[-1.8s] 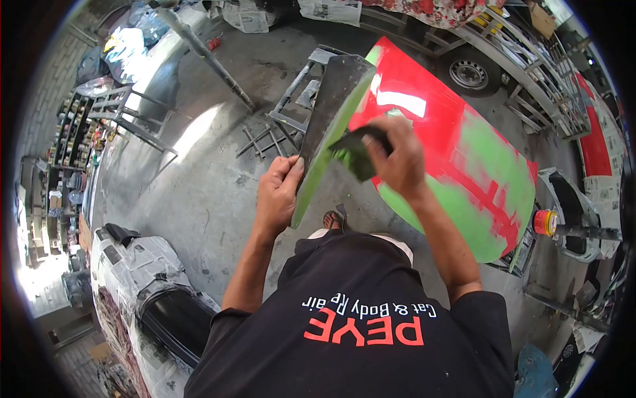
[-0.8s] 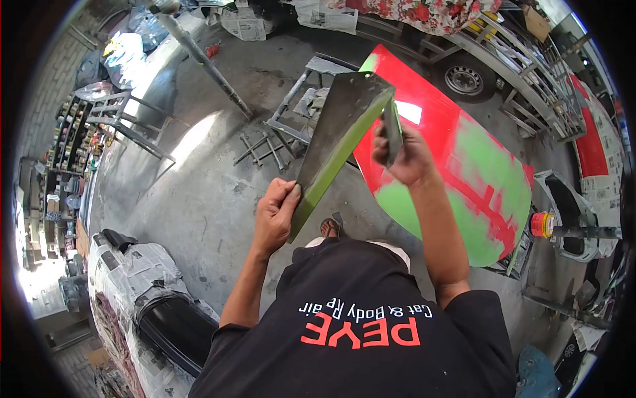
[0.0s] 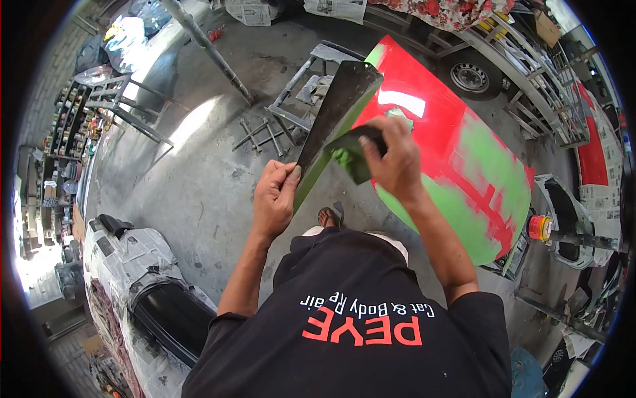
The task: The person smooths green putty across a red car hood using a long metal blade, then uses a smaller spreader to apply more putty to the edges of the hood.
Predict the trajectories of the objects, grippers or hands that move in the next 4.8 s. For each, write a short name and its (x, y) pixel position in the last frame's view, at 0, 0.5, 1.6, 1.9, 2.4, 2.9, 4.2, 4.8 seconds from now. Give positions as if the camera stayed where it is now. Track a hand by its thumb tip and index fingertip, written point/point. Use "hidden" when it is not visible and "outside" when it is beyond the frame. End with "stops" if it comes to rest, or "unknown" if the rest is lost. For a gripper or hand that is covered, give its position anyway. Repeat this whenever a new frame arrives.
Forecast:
long metal putty blade: (333, 124) (315, 115) (316, 76) (340, 137) (298, 163) (303, 129) (312, 103) (312, 103)
wide metal scraper with green putty: (356, 154) (360, 150) (321, 198) (401, 127) (394, 180) (393, 186) (328, 95) (267, 101)
left hand: (298, 171)/(300, 169) (286, 157)/(292, 157) (289, 123)/(299, 118) (297, 180)/(300, 181) (281, 183)/(285, 184) (290, 139)/(294, 141) (318, 92)/(326, 100) (260, 101)/(262, 103)
right hand: (368, 139)/(372, 124) (368, 135)/(377, 121) (318, 185)/(314, 183) (400, 116)/(388, 114) (404, 173)/(401, 170) (405, 181)/(404, 176) (345, 108)/(350, 107) (385, 134)/(413, 137)

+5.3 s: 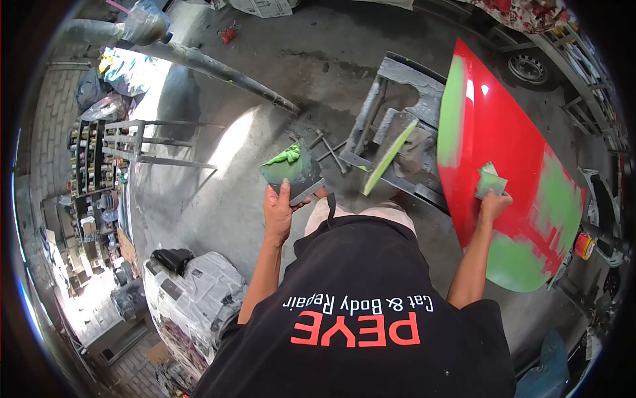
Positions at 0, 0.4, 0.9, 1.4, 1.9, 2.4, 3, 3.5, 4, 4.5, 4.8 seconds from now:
wide metal scraper with green putty: (292, 173) (232, 130) (233, 125) (252, 54) outside outside outside outside outside stops
small putty spreader: (490, 185) (296, 139) (238, 114) (261, 27) outside outside outside (457, 48) (462, 61) stops
left hand: (285, 180)/(288, 173) (219, 136)/(227, 131) (225, 136)/(225, 121) (240, 41)/(252, 39) outside outside outside outside outside outside outside
right hand: (489, 187)/(502, 192) (317, 140)/(319, 128) (257, 116)/(259, 108) (274, 53)/(264, 34) outside outside outside (445, 43)/(461, 53) (449, 54)/(463, 63) stops

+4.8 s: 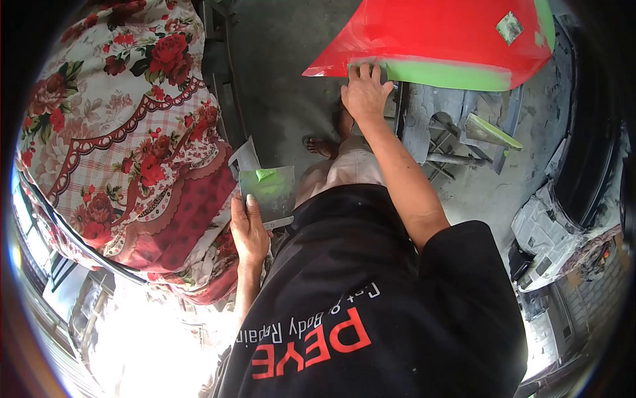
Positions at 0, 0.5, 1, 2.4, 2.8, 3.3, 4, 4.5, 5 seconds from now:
wide metal scraper with green putty: (267, 196) (273, 190) (271, 187) (281, 182) (283, 181) (281, 182) (286, 173) (290, 168) (291, 166)
small putty spreader: (367, 73) (388, 70) (382, 93) (408, 73) (407, 95) (403, 77) (432, 73) (429, 94) (426, 81)
left hand: (249, 195)/(254, 191) (254, 189)/(258, 183) (254, 186)/(258, 183) (263, 179)/(265, 177) (264, 179)/(265, 174) (263, 180)/(265, 175) (267, 170)/(269, 167) (271, 165)/(272, 158) (272, 160)/(272, 155)
right hand: (347, 86)/(355, 65) (367, 82)/(377, 60) (367, 108)/(373, 85) (391, 86)/(399, 66) (391, 112)/(399, 90) (387, 86)/(394, 69) (416, 85)/(421, 65) (413, 107)/(423, 85) (411, 92)/(417, 76)

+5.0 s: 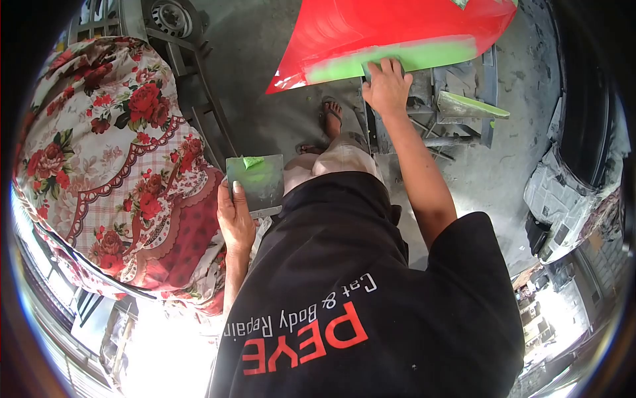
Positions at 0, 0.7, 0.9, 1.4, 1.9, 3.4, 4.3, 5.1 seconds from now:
wide metal scraper with green putty: (255, 184) (292, 161) (280, 153) (211, 130) (230, 126) (322, 83) (284, 125) (283, 126)
small putty spreader: (382, 70) (315, 132) (324, 126) (405, 51) (367, 82) (356, 114) (410, 68) (407, 62)
left hand: (236, 183)/(239, 177) (266, 146)/(274, 131) (252, 140)/(261, 126) (186, 123)/(195, 116) (205, 114)/(216, 107) (305, 83)/(298, 68) (270, 120)/(268, 112) (268, 120)/(264, 114)
right hand: (369, 85)/(371, 67) (342, 155)/(306, 133) (345, 139)/(317, 115) (394, 55)/(411, 47) (354, 97)/(362, 78) (367, 139)/(354, 106) (399, 87)/(400, 64) (398, 78)/(397, 59)

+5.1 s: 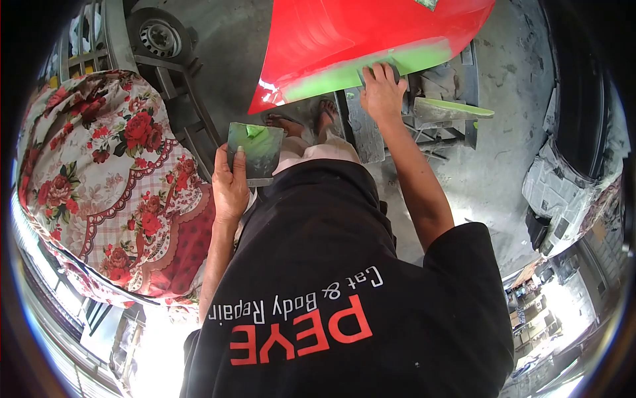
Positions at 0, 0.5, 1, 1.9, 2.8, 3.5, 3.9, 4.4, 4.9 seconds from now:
wide metal scraper with green putty: (254, 153) (252, 152) (250, 148) (253, 147) (258, 146) (258, 146) (257, 144) (259, 142) (260, 138)
small putty spreader: (378, 73) (397, 73) (399, 80) (395, 79) (413, 63) (414, 55) (413, 81) (433, 51) (431, 74)
left hand: (240, 150)/(238, 144) (237, 149)/(238, 142) (235, 146)/(234, 138) (238, 143)/(237, 136) (244, 141)/(243, 133) (244, 140)/(243, 133) (244, 138)/(244, 131) (245, 136)/(245, 131) (247, 131)/(247, 126)
right hand: (369, 90)/(368, 71) (383, 88)/(387, 66) (389, 98)/(388, 76) (383, 96)/(382, 74) (406, 82)/(403, 59) (402, 71)/(402, 49) (403, 99)/(401, 76) (424, 65)/(423, 44) (423, 92)/(421, 69)

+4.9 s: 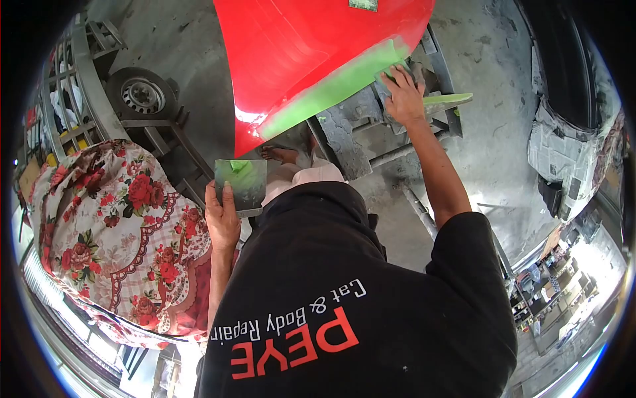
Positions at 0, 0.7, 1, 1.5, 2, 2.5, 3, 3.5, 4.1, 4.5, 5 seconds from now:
wide metal scraper with green putty: (240, 186) (240, 184) (243, 179) (242, 180) (243, 177) (242, 179) (243, 176) (242, 177) (246, 175) stops
small putty spreader: (395, 76) (394, 58) (389, 84) (402, 47) (406, 76) (394, 47) (407, 71) (411, 48) (421, 38) (412, 55) (412, 40)
left hand: (226, 184)/(227, 178) (227, 181)/(227, 175) (230, 176)/(229, 170) (228, 178)/(229, 172) (230, 174)/(231, 168) (228, 176)/(229, 172) (229, 173)/(230, 168) (231, 175)/(231, 170) (233, 173)/(232, 168) stops
right hand: (391, 96)/(383, 73) (385, 71)/(385, 52) (385, 104)/(380, 81) (399, 64)/(390, 45) (404, 96)/(396, 75) (388, 59)/(391, 42) (401, 91)/(395, 69) (410, 68)/(400, 48) (413, 45)/(417, 31) (410, 70)/(404, 49) (409, 50)/(408, 32)

